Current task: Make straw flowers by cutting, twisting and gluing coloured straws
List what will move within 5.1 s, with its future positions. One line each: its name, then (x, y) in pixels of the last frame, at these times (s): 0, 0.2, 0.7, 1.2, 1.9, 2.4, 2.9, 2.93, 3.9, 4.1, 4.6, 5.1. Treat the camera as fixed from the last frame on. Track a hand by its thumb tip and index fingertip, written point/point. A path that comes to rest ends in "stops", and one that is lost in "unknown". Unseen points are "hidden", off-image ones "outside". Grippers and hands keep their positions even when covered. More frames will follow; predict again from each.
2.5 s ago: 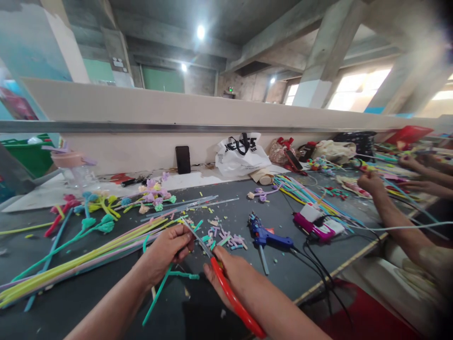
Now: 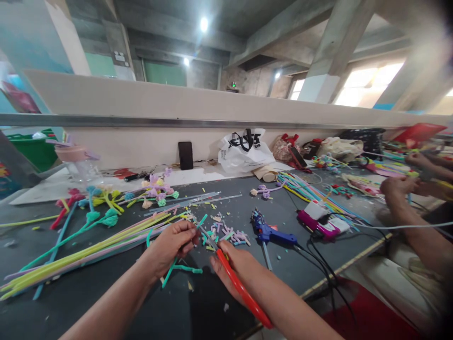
red and yellow handled scissors: (224, 262) (224, 261) (224, 262) (228, 258) (233, 253) (227, 260) (226, 259) (226, 259) (231, 254) (231, 254) (228, 257) (228, 256)
green fuzzy straw: (183, 247) (183, 248) (183, 248) (181, 250) (188, 238) (190, 235) (190, 235) (190, 235) (189, 233) stops

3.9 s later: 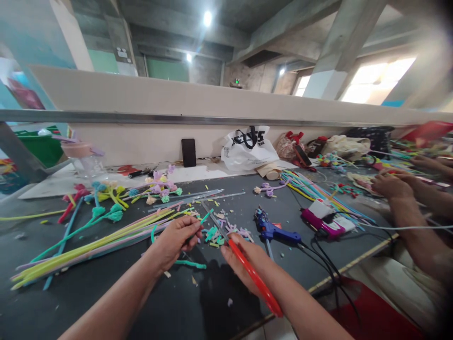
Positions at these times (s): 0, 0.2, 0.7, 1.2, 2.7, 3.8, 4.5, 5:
red and yellow handled scissors: (236, 250) (236, 251) (233, 254) (232, 253) (238, 248) (227, 260) (234, 256) (235, 253)
green fuzzy straw: (194, 230) (196, 229) (197, 227) (197, 228) (201, 223) (197, 224) (203, 224) (198, 227)
left hand: (204, 223)/(201, 232) (204, 223)/(200, 234) (202, 223)/(199, 233) (202, 224)/(199, 232) (194, 218)/(195, 216) (203, 224)/(201, 233) (202, 225)/(198, 234) (202, 226)/(196, 236)

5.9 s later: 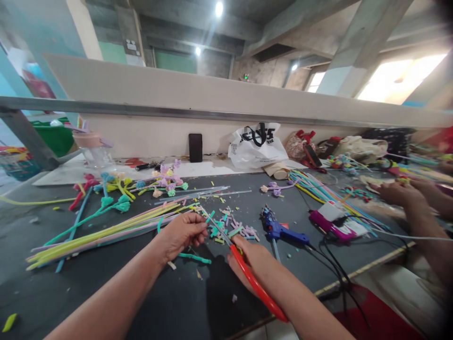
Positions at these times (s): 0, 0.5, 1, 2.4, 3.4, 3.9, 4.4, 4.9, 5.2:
red and yellow handled scissors: (238, 256) (234, 260) (233, 261) (246, 250) (246, 241) (251, 243) (248, 240) stops
right hand: (232, 256)/(233, 256) (234, 260)/(230, 255) (234, 261)/(229, 255) (244, 240)/(233, 242) stops

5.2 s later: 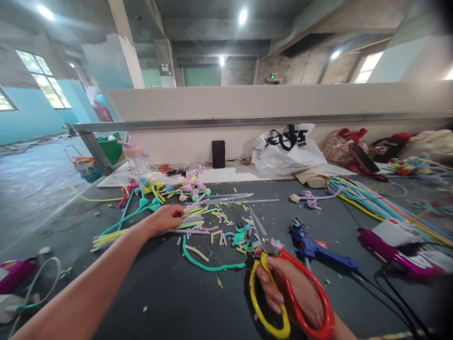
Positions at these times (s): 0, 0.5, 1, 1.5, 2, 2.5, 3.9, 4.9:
red and yellow handled scissors: (273, 257) (271, 256) (254, 261) (224, 251) (230, 253) (271, 253) (256, 247) (288, 258)
light blue fuzzy straw: hidden hidden (183, 219) (181, 222) (208, 179) (182, 249) (189, 272) (194, 252)
bundle of yellow and pastel straws: (149, 229) (149, 229) (149, 229) (149, 229) (149, 229) (149, 229) (148, 219) (142, 226)
left hand: (181, 221)/(182, 222) (176, 220)/(180, 223) (185, 222)/(187, 225) (197, 218)/(198, 221) (236, 177)/(239, 174) (228, 253)/(230, 260) (166, 217)/(170, 209) (226, 232)/(222, 241)
right hand: (266, 257)/(257, 253) (264, 256)/(256, 251) (247, 262)/(238, 261) (217, 254)/(212, 255) (226, 259)/(216, 256) (261, 249)/(251, 244) (248, 255)/(249, 265) (281, 251)/(268, 253)

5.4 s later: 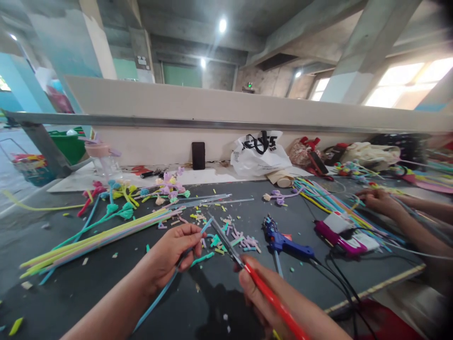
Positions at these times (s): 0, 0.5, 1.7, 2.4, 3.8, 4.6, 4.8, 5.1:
red and yellow handled scissors: (245, 263) (230, 273) (231, 279) (239, 259) (234, 264) (238, 269) stops
light blue fuzzy straw: (174, 276) (171, 278) (172, 280) (163, 274) (158, 278) (163, 273) stops
left hand: (205, 232)/(202, 239) (203, 235)/(204, 239) (203, 239)/(205, 242) (198, 239)/(192, 249) (203, 232)/(199, 239) (202, 235)/(202, 243) stops

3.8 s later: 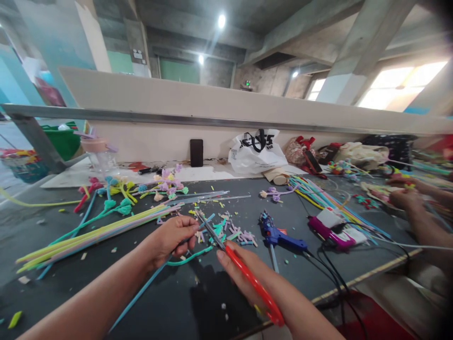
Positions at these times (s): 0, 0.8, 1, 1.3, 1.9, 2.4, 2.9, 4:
red and yellow handled scissors: (233, 257) (236, 261) (236, 260) (237, 261) (236, 260) (236, 261) (236, 256) (228, 266)
right hand: (221, 253)/(226, 265) (223, 257)/(231, 266) (224, 256)/(231, 265) (225, 257)/(231, 265) (223, 257)/(231, 265) (223, 258)/(231, 265) (225, 256)/(233, 266) (215, 265)/(222, 270)

